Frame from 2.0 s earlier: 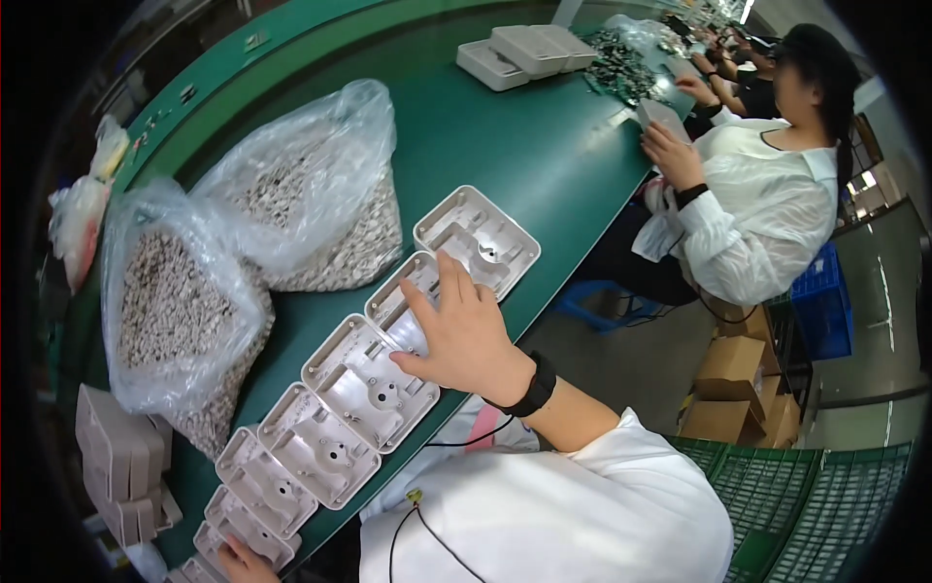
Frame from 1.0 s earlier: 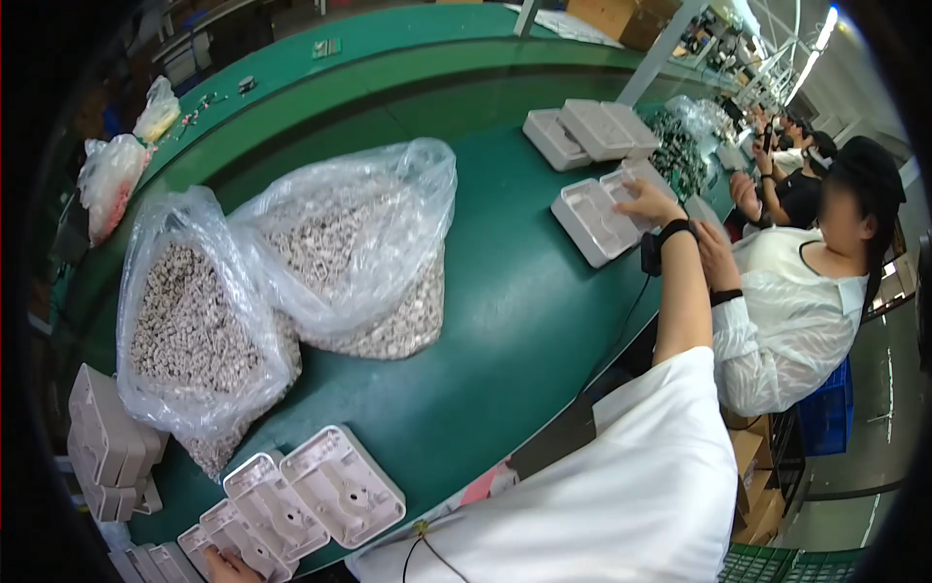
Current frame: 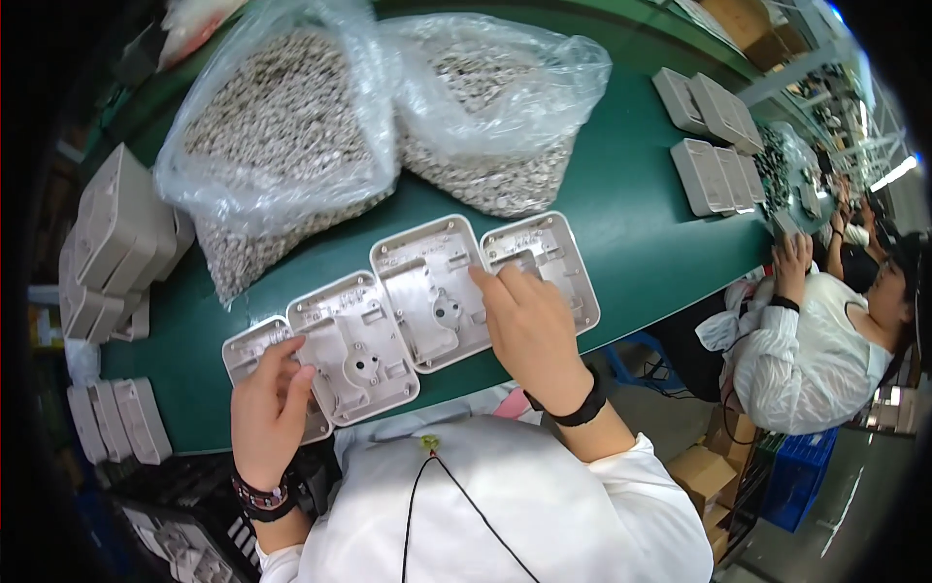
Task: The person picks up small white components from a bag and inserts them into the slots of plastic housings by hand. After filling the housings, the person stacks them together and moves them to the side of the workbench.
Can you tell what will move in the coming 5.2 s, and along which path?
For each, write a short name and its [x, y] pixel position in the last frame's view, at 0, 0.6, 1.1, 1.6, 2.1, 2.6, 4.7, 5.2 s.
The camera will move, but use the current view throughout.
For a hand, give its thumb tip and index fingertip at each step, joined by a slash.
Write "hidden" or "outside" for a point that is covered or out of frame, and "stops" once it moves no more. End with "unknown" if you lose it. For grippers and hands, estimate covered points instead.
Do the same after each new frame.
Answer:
white plastic housing: [542, 274] [680, 251] [667, 165] [650, 104] [650, 96] [650, 88] stops
white plastic housing: [437, 291] [609, 213] [603, 110] [580, 80] [614, 82] stops
white plastic housing: [352, 347] [398, 347] [398, 347] [398, 347] [398, 347] [447, 321] [663, 150] [663, 150]
white plastic housing: [271, 379] [305, 376] [304, 372] [302, 371] [304, 382] [354, 368] [610, 157] [610, 157]
white plastic housing: [119, 216] [119, 216] [119, 216] [119, 216] [119, 216] [119, 216] [132, 197] [132, 197]
left hand: [303, 372]/[299, 342] [333, 358]/[336, 344] [329, 362]/[334, 345] [331, 363]/[337, 351] [241, 371]/[229, 341] [308, 385]/[297, 344] [69, 272]/[84, 272] [67, 274]/[75, 281]
right hand: [488, 308]/[479, 278] [641, 235]/[654, 205] [627, 121]/[630, 127] [603, 76]/[607, 74] [632, 37]/[632, 25] [429, 401]/[395, 372] [125, 174]/[132, 176] [134, 174]/[143, 163]

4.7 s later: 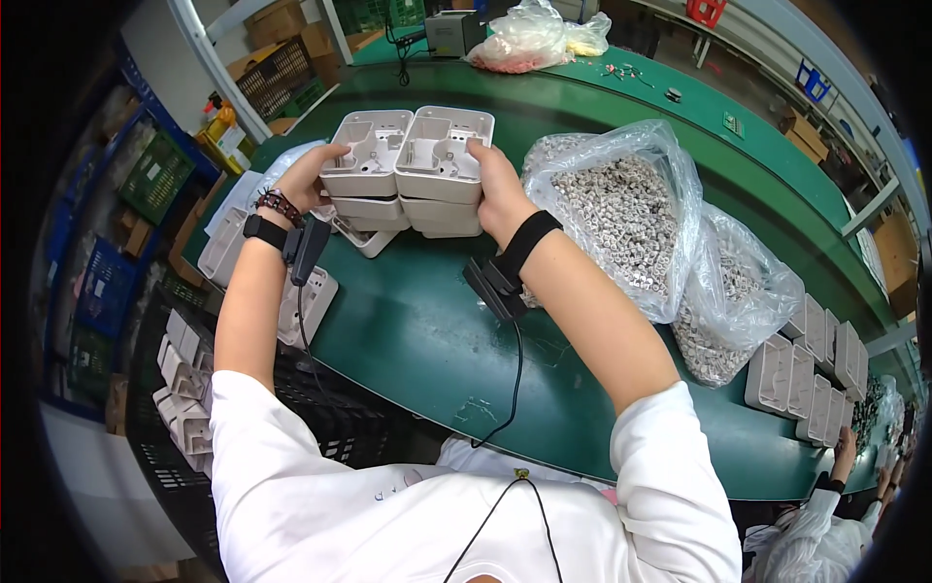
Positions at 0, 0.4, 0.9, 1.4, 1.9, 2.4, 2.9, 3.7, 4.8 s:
white plastic housing: [366, 150] [368, 145] [358, 143] [593, 393] [557, 357] [555, 374] [538, 362] stops
white plastic housing: [443, 150] [441, 149] [465, 143] [658, 429] [745, 448] [717, 454] [720, 439] [714, 437] [716, 425]
white plastic housing: [364, 187] [365, 184] [359, 204] [495, 311] [604, 397] stops
white plastic housing: [440, 191] [439, 190] [462, 213] [586, 334] [667, 424] stops
white plastic housing: hidden hidden hidden [471, 197] [471, 197] [471, 197] [447, 190] [436, 346] [443, 338]
white plastic housing: hidden hidden hidden [417, 197] [417, 197] [417, 197] [380, 189] [380, 303] [386, 309]
left hand: [345, 139]/[349, 153] [344, 138]/[343, 150] [323, 151]/[342, 148] [556, 396]/[552, 353] [508, 354]/[512, 335] [517, 365]/[512, 350] [426, 191]/[403, 185] [403, 309]/[393, 296] [403, 313]/[401, 300]
right hand: [469, 135]/[461, 138] [465, 139]/[466, 135] [502, 135]/[510, 112] [683, 422]/[681, 393] [765, 453]/[758, 437] [736, 446]/[741, 433] [760, 428]/[748, 415] [762, 448]/[748, 423] [584, 216]/[590, 198]

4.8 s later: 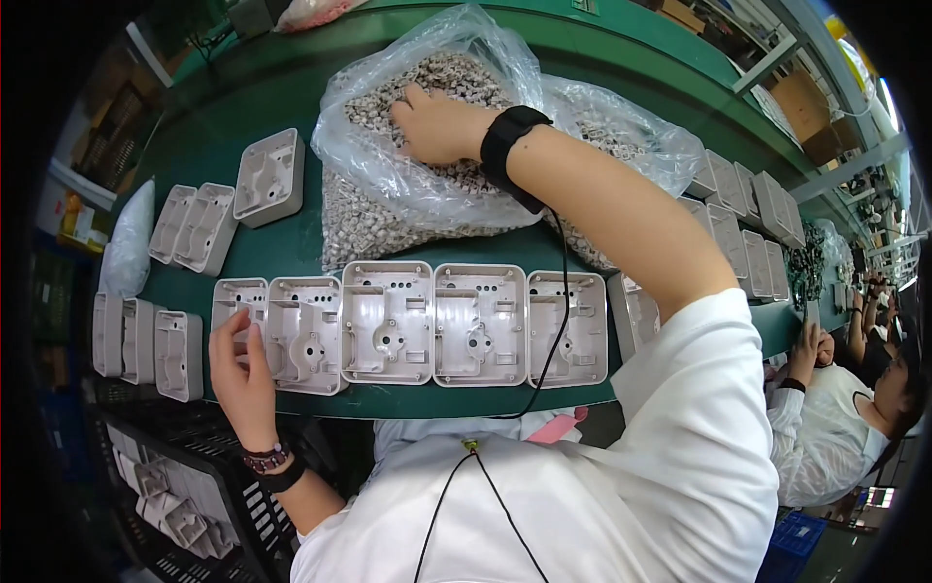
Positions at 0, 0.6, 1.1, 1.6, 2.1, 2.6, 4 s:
handful of small white components: [415, 128] [429, 71] [467, 174] [514, 311] [559, 362] [577, 376] [454, 316]
left hand: [253, 325]/[248, 311] [344, 255]/[360, 236] [494, 273]/[534, 259] [510, 276]/[520, 291] [555, 304]/[595, 352] [596, 330]/[604, 362] [475, 309]/[467, 303]
right hand: [410, 137]/[414, 116] [414, 77]/[427, 74] [478, 330]/[476, 294] [690, 313]/[702, 298] [622, 351]/[638, 316] [610, 363]/[622, 350] [646, 300]/[634, 290]

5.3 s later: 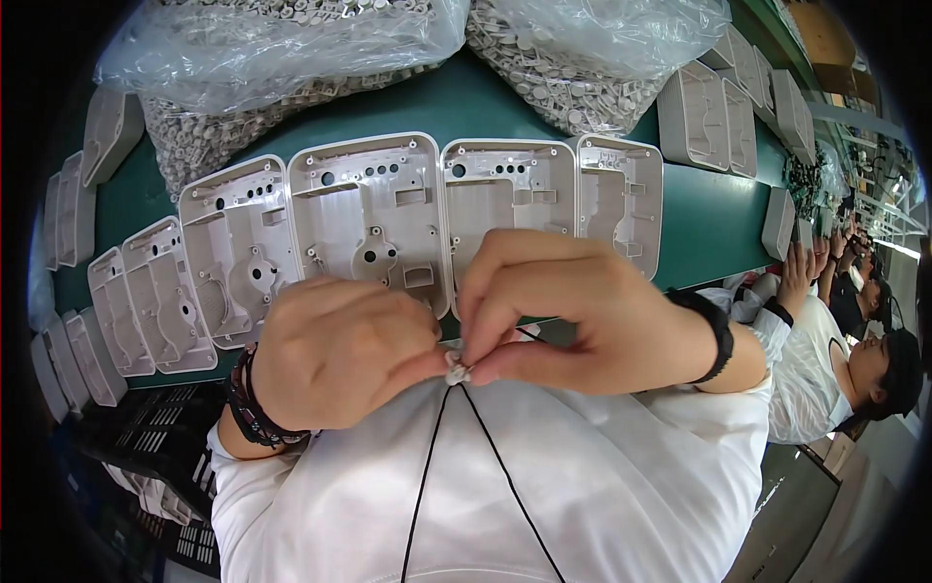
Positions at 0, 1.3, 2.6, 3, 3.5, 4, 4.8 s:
handful of small white components: hidden [261, 336] [191, 340] [214, 355] [214, 352] [212, 353] [232, 344]
left hand: [436, 359]/[420, 340] [289, 331]/[236, 223] [218, 333]/[216, 290] [242, 338]/[246, 310] [242, 343]/[244, 316] [242, 344]/[242, 322] [243, 310]/[243, 261]
right hand: [486, 367]/[485, 351] [363, 294]/[315, 293] [420, 162]/[400, 147] [393, 167]/[384, 158] [404, 165]/[401, 156] [395, 161]/[390, 149] [424, 164]/[407, 153]

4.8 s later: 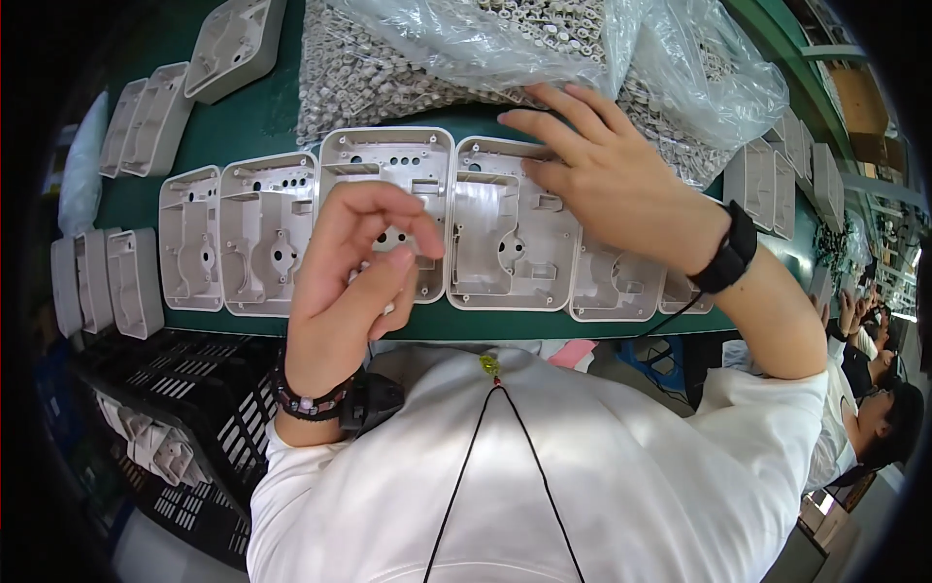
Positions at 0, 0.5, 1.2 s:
handful of small white components: [371, 284] [395, 296] [372, 290]
left hand: [398, 253]/[409, 208] [394, 246]/[413, 213] [355, 223]/[385, 177]
right hand: [556, 179]/[542, 167] [549, 173]/[536, 161] [444, 261]/[421, 243]

